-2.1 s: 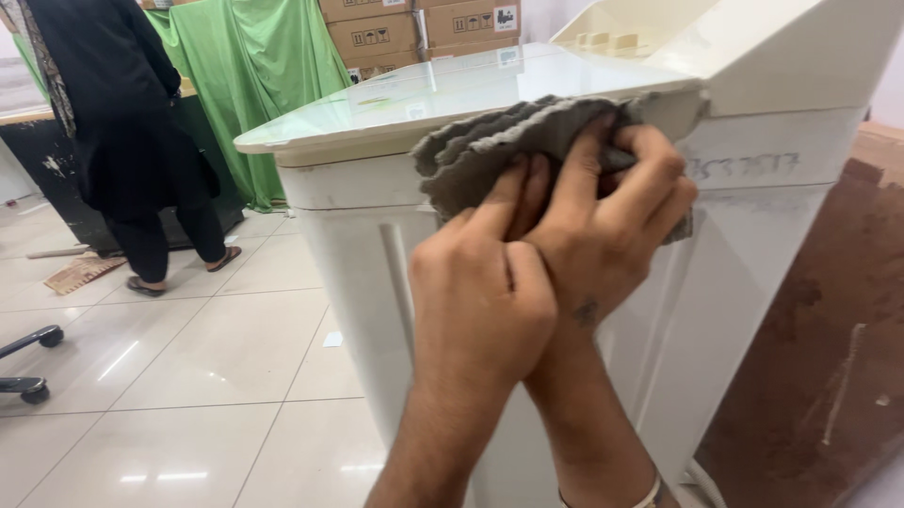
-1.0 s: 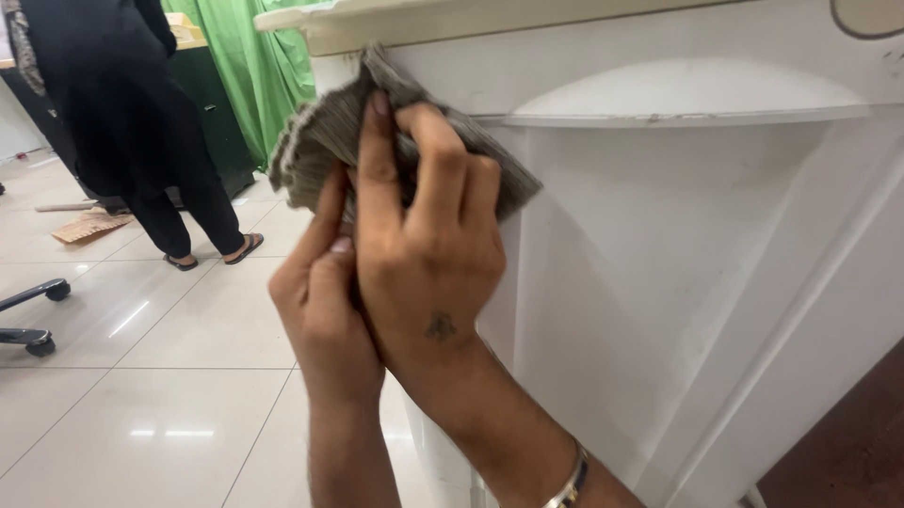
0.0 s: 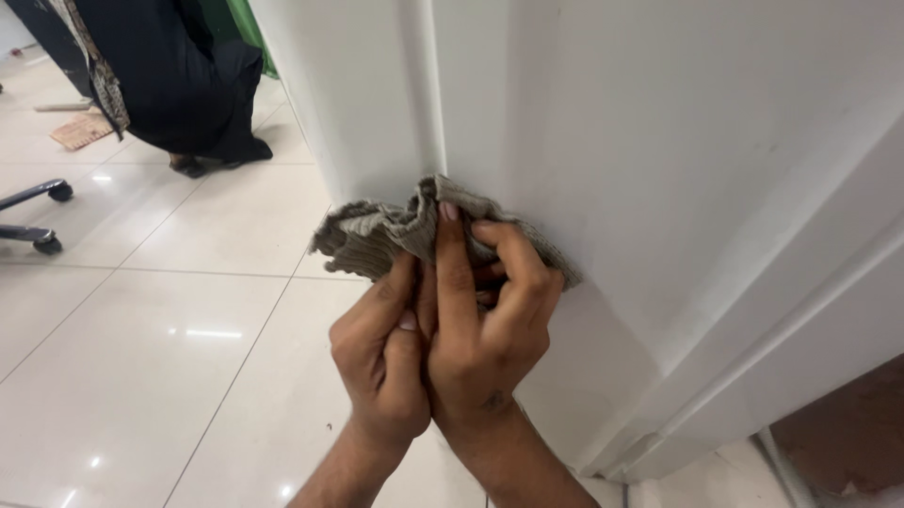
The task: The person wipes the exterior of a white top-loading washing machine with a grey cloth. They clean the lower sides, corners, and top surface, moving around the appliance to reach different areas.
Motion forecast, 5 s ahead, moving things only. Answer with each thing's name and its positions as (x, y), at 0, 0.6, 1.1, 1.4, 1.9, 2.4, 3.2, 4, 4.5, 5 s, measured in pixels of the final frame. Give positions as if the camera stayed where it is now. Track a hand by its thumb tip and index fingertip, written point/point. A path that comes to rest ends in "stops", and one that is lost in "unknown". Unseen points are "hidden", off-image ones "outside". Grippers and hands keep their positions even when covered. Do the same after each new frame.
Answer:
grey ribbed cloth: (431, 229) (423, 356) (405, 322) (435, 399) (455, 433) (459, 430) (463, 432) (475, 430) (475, 430) (486, 442)
left hand: (405, 312)/(411, 234) (407, 414)/(426, 369) (390, 404)/(413, 334) (415, 448)/(439, 404) (438, 463)/(458, 436) (459, 456)/(456, 432) (446, 465)/(455, 436) (460, 437)/(464, 417) (468, 439)/(466, 417) (471, 453)/(475, 429)
right hand: (429, 242)/(450, 204) (422, 365)/(437, 344) (427, 335)/(451, 323) (446, 405)/(472, 401) (464, 443)/(495, 437) (468, 439)/(492, 441) (472, 444)/(481, 445) (476, 433)/(445, 432) (474, 430)/(445, 436) (482, 441)/(459, 448)

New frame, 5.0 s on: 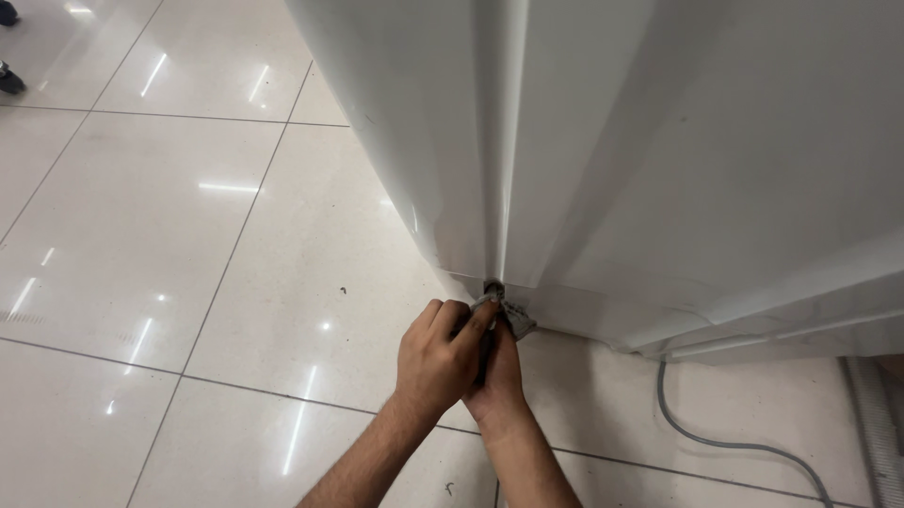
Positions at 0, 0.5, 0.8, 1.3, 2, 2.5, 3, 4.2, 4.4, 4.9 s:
grey ribbed cloth: (500, 310) (496, 350) (507, 359) (504, 357) (504, 334) (502, 344) (498, 341) (518, 317) (515, 323) (528, 325)
left hand: (483, 322)/(490, 299) (475, 353)/(491, 333) (489, 348)/(489, 338) (488, 333)/(493, 345) (483, 326)/(490, 313) (485, 335)/(490, 332) (479, 342)/(484, 336) (495, 309)/(504, 318) (490, 314)/(491, 307) (504, 345)/(504, 323)
right hand: (494, 309)/(469, 315) (500, 337)/(486, 343) (500, 350)/(500, 356) (534, 345)/(525, 350) (522, 327)/(521, 319) (518, 356)/(511, 345) (517, 352)/(512, 338) (548, 300)/(534, 298) (548, 293)/(533, 295) (554, 308)/(543, 307)

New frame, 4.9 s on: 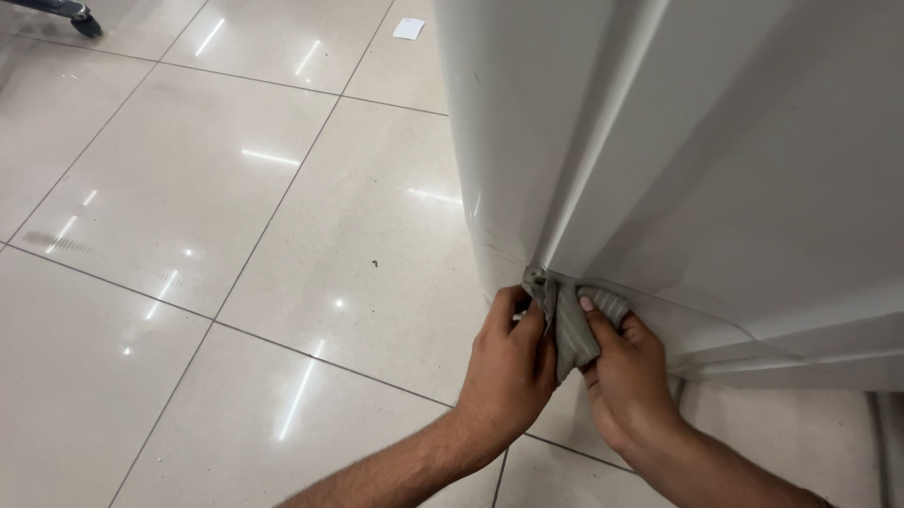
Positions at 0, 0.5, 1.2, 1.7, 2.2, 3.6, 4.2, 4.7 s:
grey ribbed cloth: (568, 317) (553, 337) (545, 338) (543, 347) (572, 337) (632, 322) (651, 351) (590, 342)
left hand: (545, 336)/(544, 314) (532, 342)/(535, 337) (534, 339)/(533, 334) (533, 347)/(526, 337) (557, 329)/(566, 337) (615, 315)/(620, 330) (640, 349)/(639, 350) (575, 345)/(573, 339)
right hand: (594, 301)/(580, 300) (571, 324)/(565, 324) (565, 333)/(554, 323) (568, 346)/(557, 338) (606, 335)/(588, 324) (659, 320)/(646, 313) (667, 351)/(660, 340) (599, 343)/(594, 329)

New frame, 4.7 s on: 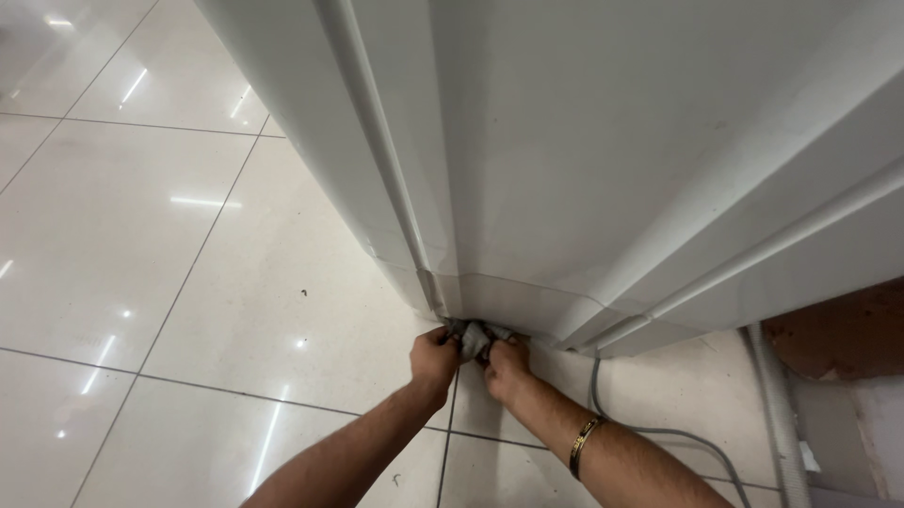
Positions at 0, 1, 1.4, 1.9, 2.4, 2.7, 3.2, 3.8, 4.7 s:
grey ribbed cloth: (476, 337) (536, 354) (476, 341) (538, 365) (596, 393) (613, 400) (651, 412) (804, 459) (801, 451)
left hand: (455, 339)/(458, 334) (523, 354)/(527, 351) (457, 336)/(464, 333) (524, 363)/(528, 363) (585, 385)/(576, 374) (602, 391)/(594, 401) (637, 400)/(628, 417) (736, 453)/(742, 459) (733, 455)/(734, 391)
right hand: (489, 339)/(485, 326) (562, 364)/(560, 348) (500, 342)/(498, 327) (557, 363)/(554, 359) (609, 387)/(606, 393) (625, 392)/(617, 411) (666, 410)/(650, 402) (830, 494)/(835, 449) (817, 472)/(861, 431)

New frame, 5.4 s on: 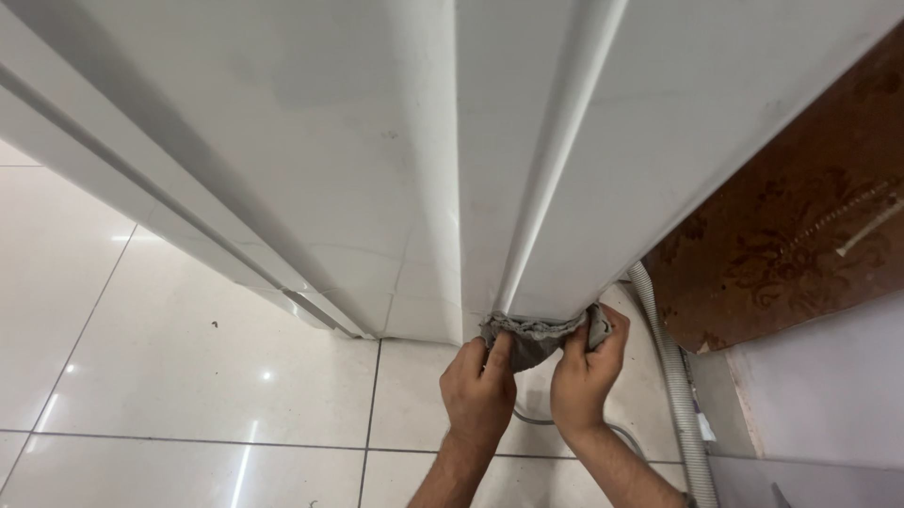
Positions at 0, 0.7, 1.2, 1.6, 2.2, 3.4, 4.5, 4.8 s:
grey ribbed cloth: (540, 336) (540, 335) (533, 338) (530, 350) (514, 362) (508, 343) (519, 328) (567, 310)
left hand: (498, 351)/(505, 329) (512, 341)/(505, 325) (509, 342)/(500, 327) (509, 355)/(502, 340) (493, 369)/(490, 360) (503, 362)/(497, 355) (487, 361)/(483, 347) (511, 359)/(505, 351)
right hand: (580, 318)/(587, 304) (580, 323)/(587, 315) (567, 333)/(587, 326) (558, 347)/(573, 341) (540, 367)/(550, 356) (538, 311)/(536, 291) (504, 334)/(509, 329) (519, 323)/(526, 309)

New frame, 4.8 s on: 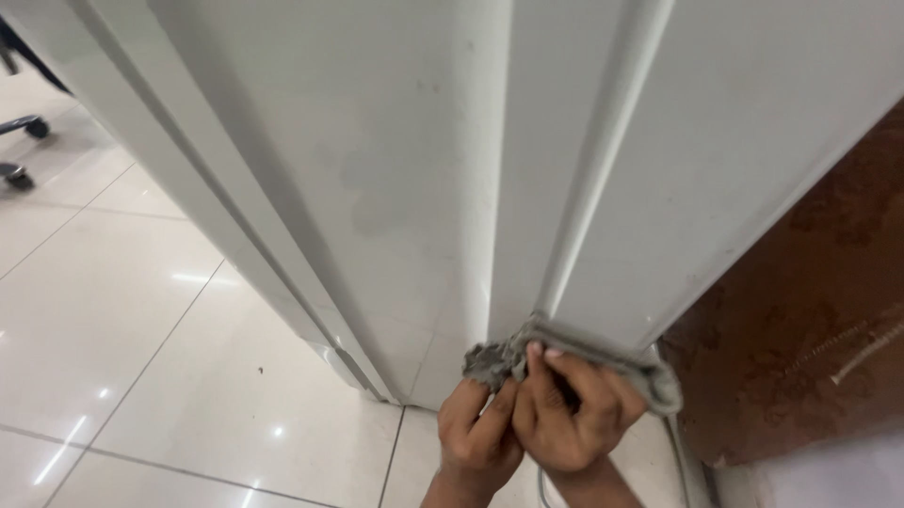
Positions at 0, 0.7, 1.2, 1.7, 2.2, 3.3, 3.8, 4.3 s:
grey ribbed cloth: (558, 356) (664, 59) (358, 88) (513, 139) (471, 199) outside (456, 147) (514, 271)
left hand: (518, 388)/(513, 379) (538, 232)/(581, 115) (303, 207)/(321, 130) (444, 239)/(470, 162) (431, 231)/(432, 197) (426, 170)/(417, 32) (444, 259)/(437, 177) (481, 343)/(488, 285)
right hand: (524, 359)/(529, 348) (728, 90)/(792, 23) (340, 62)/(346, 12) (557, 156)/(587, 118) (505, 224)/(545, 220) outside (447, 141)/(443, 105) (519, 276)/(521, 264)

